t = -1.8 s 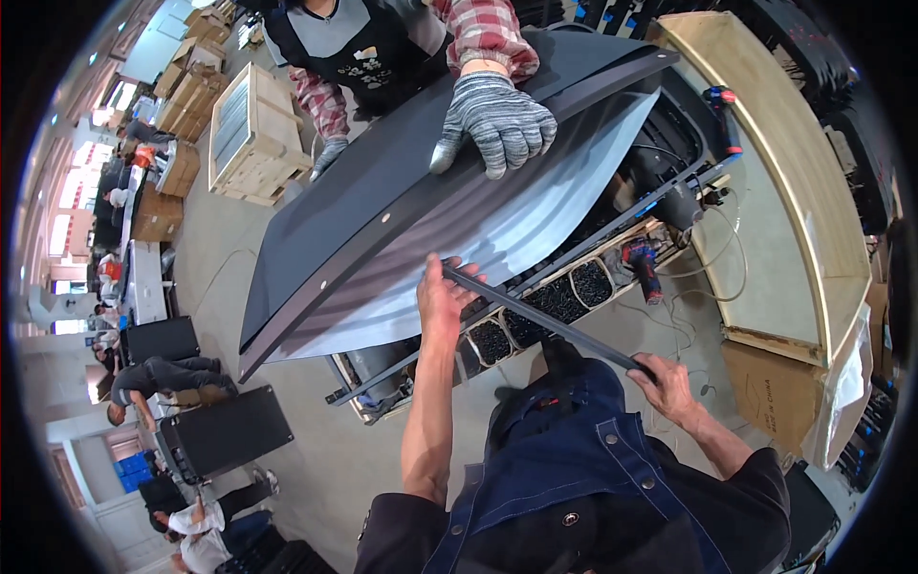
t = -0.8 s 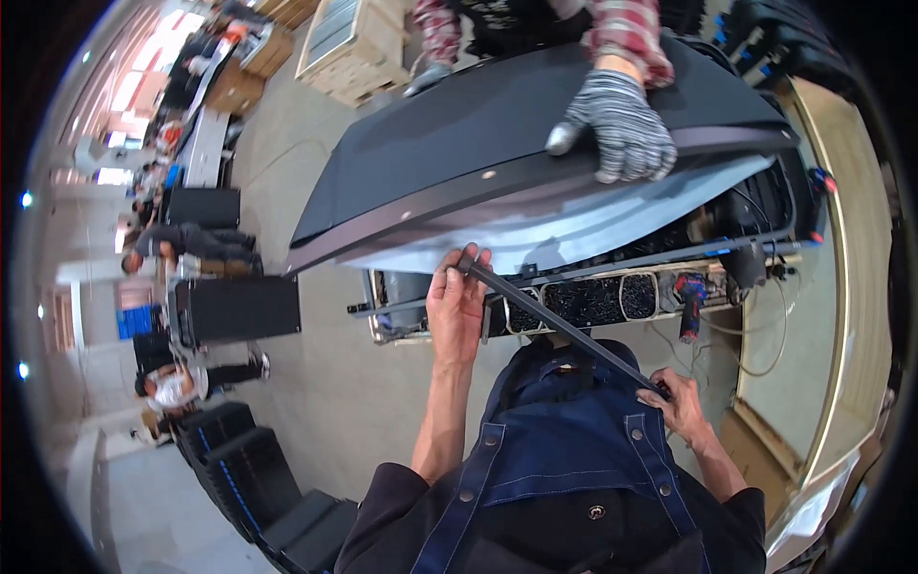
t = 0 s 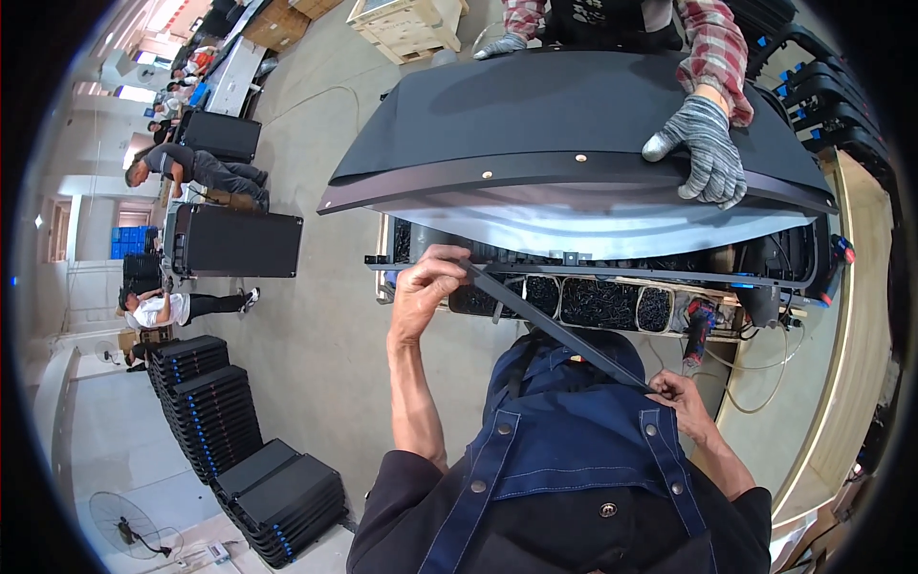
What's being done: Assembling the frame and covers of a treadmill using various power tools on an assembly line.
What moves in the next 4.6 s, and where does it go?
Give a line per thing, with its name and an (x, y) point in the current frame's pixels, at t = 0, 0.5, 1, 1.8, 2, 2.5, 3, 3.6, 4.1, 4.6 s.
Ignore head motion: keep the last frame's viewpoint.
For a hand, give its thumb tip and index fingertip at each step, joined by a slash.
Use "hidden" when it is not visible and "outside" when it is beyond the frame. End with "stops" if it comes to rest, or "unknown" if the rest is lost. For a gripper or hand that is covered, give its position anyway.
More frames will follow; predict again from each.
long black metal bar: (556, 330) (571, 332) (555, 326) (591, 305) (607, 270) (595, 172) (577, 159) (564, 189) (585, 202) hidden
treadmill deck with black belt: (567, 136) (567, 136) (567, 136) (567, 136) (567, 136) (582, 113) (588, 118) (578, 134) (596, 152) (582, 154)
left hand: (460, 282)/(461, 275) (473, 277)/(477, 252) (457, 267)/(461, 247) (481, 196)/(508, 202) (513, 195)/(521, 184) (470, 83)/(503, 85) (479, 103)/(507, 98) (506, 138)/(526, 132) (529, 172)/(539, 167) (518, 228)/(543, 220)
right hand: (643, 399)/(658, 394) (646, 398)/(660, 394) (641, 391)/(653, 385) (633, 407)/(643, 385) (632, 359)/(623, 351) (586, 230)/(591, 202) (570, 208)/(577, 183) (563, 207)/(569, 183) (573, 203)/(576, 184) (795, 250)/(783, 239)

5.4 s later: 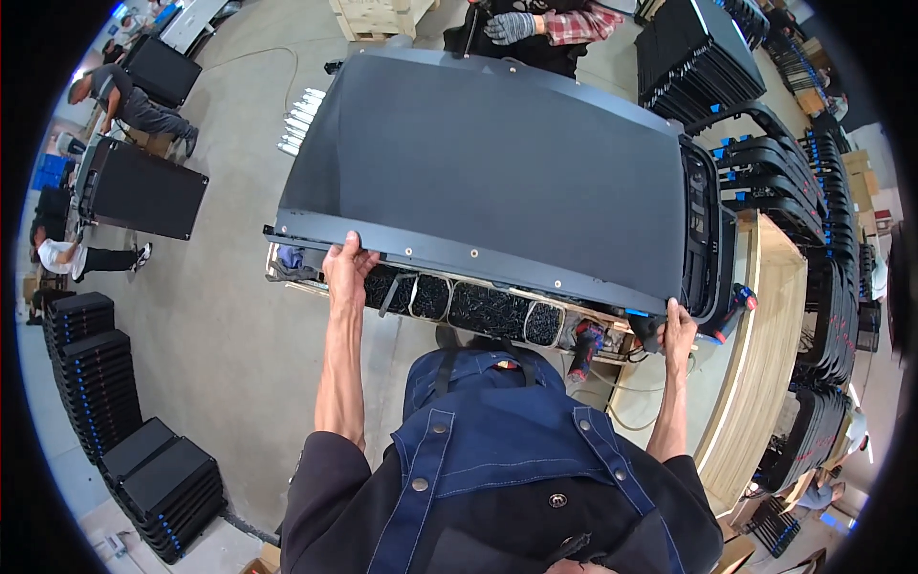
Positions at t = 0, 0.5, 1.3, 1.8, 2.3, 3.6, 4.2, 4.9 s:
black pneumatic driver: hidden hidden hidden (659, 365) (713, 384) (569, 300) (597, 301) (584, 268)
small steel wrench: (389, 296) (389, 296) (389, 295) (377, 297) (367, 299) hidden (387, 293) (387, 293)
left hand: (351, 232)/(357, 234) (334, 248)/(363, 245) (391, 305)/(393, 317) (438, 365)/(431, 371) (370, 315)/(368, 320) (474, 331)/(491, 323) (506, 324)/(510, 320) (457, 286)/(482, 283)
right hand: (673, 298)/(662, 309) (656, 319)/(668, 322) (673, 344)/(677, 341) (652, 361)/(653, 363) (715, 378)/(719, 375) (587, 284)/(593, 251) (605, 289)/(612, 263) (589, 252)/(597, 219)

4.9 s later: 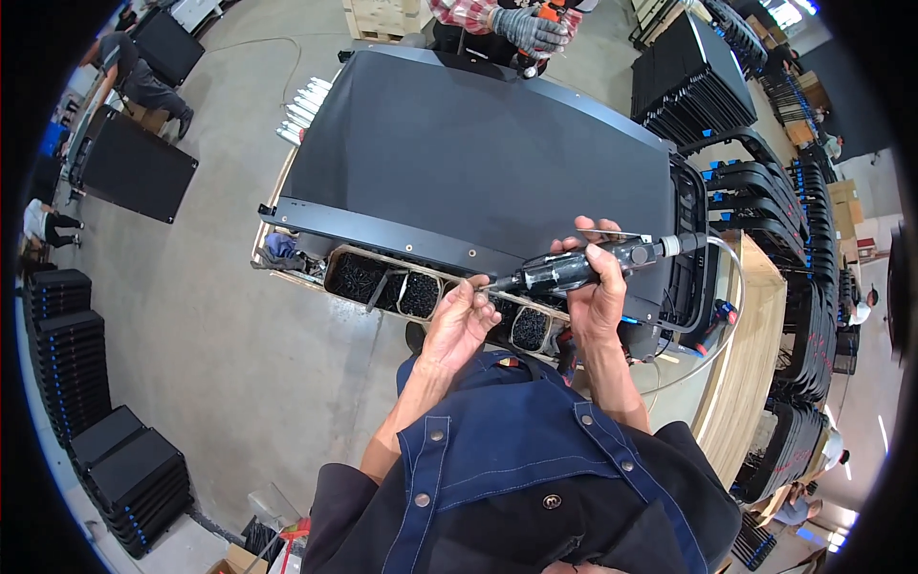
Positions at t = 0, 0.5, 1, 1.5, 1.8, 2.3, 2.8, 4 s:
black pneumatic driver: (588, 265) (581, 266) (532, 243) (504, 233) (503, 233) (513, 246) stops
small steel wrench: (377, 290) (377, 290) (377, 290) (377, 290) (377, 290) (382, 285) (375, 371) (425, 389)
left hand: (459, 280)/(483, 279) (470, 258)/(491, 264) (477, 252)/(492, 264) (420, 249)/(436, 260) (424, 249)/(435, 260) (379, 288)/(368, 281) (381, 340)/(385, 330) (428, 334)/(423, 333)
right hand: (595, 250)/(602, 221) (562, 257)/(589, 223) (492, 250)/(503, 211) (466, 248)/(465, 213) (471, 248)/(467, 216) (467, 317)/(470, 314) (429, 309)/(429, 305) (432, 330)/(427, 330)

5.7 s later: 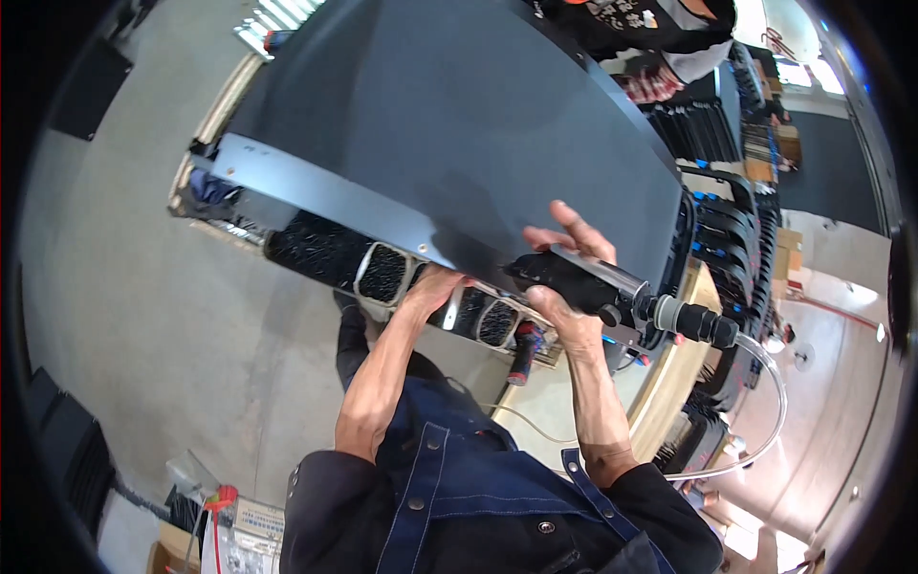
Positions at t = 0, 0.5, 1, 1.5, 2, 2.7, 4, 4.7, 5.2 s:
black pneumatic driver: (591, 287) (602, 287) (666, 403) (638, 410) (606, 375) (612, 369) stops
orange pneumatic screwdriver: hidden hidden hidden hidden (564, 356) (565, 370) (635, 474) (657, 426) (668, 404)
small steel wrench: (453, 307) (371, 265) (361, 262) stops
handful of black screws: hidden hidden hidden hidden hidden hidden (435, 305) (555, 393) (609, 373)
left hand: (476, 262)/(476, 251) (357, 255)/(356, 246) (461, 246)/(475, 252) (426, 276)/(429, 278) (416, 337)/(413, 339) (461, 310)/(457, 284) (440, 298)/(448, 295) (561, 395)/(560, 391) (606, 380)/(611, 375)
right hand: (529, 290)/(571, 227) (547, 270)/(590, 235) (669, 402)/(677, 372) (633, 399)/(633, 404) (598, 372)/(602, 376) (564, 362)/(564, 358) (653, 475)/(654, 458) (662, 420)/(668, 399) (675, 395)/(676, 386)

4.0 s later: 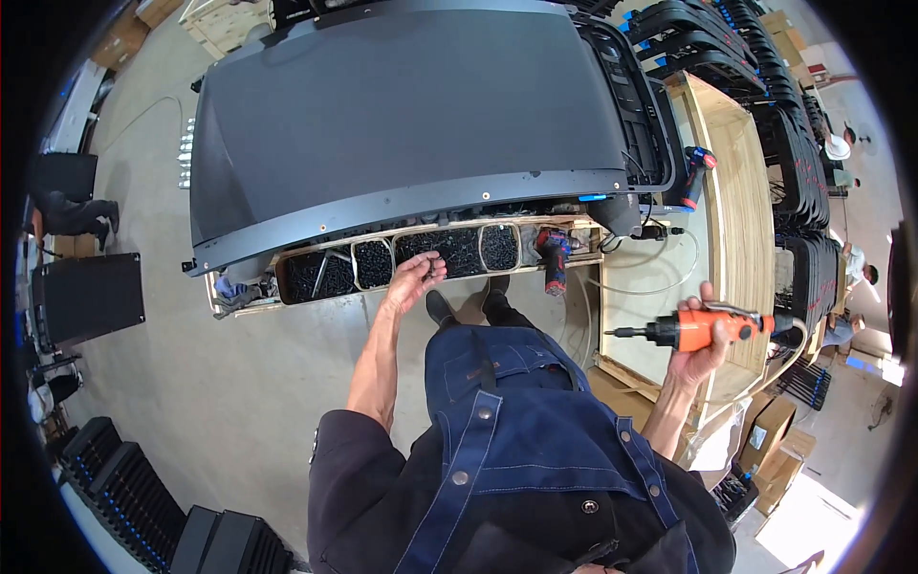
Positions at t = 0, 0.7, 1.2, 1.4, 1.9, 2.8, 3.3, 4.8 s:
orange pneumatic screwdriver: (700, 330) (674, 256) (697, 226) (720, 197) (675, 151) (687, 161) (691, 215) (543, 161)
handful of black screws: (429, 268) (533, 281) (599, 230) hidden hidden (585, 240) (562, 242) hidden
left hand: (428, 261)/(437, 254) (536, 279)/(542, 276) (601, 238)/(602, 231) (618, 192)/(621, 186) (585, 187)/(591, 200) (579, 221)/(587, 221) (550, 224)/(563, 222) (481, 251)/(496, 255)
right hand: (720, 322)/(716, 300) (671, 245)/(671, 218) (697, 211)/(697, 202) (702, 180)/(711, 165) (646, 162)/(650, 137) (658, 160)/(663, 139) (686, 207)/(690, 181) (496, 167)/(514, 137)

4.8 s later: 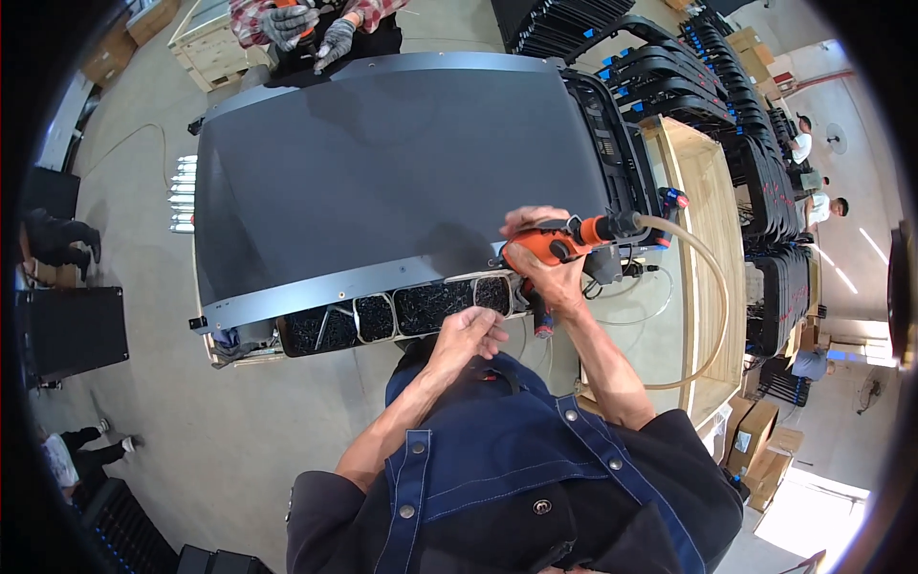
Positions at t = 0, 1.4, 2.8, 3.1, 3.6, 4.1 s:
orange pneumatic screwdriver: (552, 244) (467, 325) (383, 307) (380, 288) (203, 321) (182, 331)
handful of black screws: hidden (385, 322) (331, 342) (311, 345) hidden hidden
left hand: (488, 313)/(498, 314) (370, 306)/(388, 303) (319, 342)/(333, 333) (306, 342)/(312, 334) (233, 316)/(243, 309) (247, 338)/(259, 345)
right hand: (510, 248)/(527, 222) (425, 335)/(458, 288) (368, 308)/(383, 248) (362, 280)/(376, 241) (190, 330)/(187, 294) (181, 333)/(165, 313)

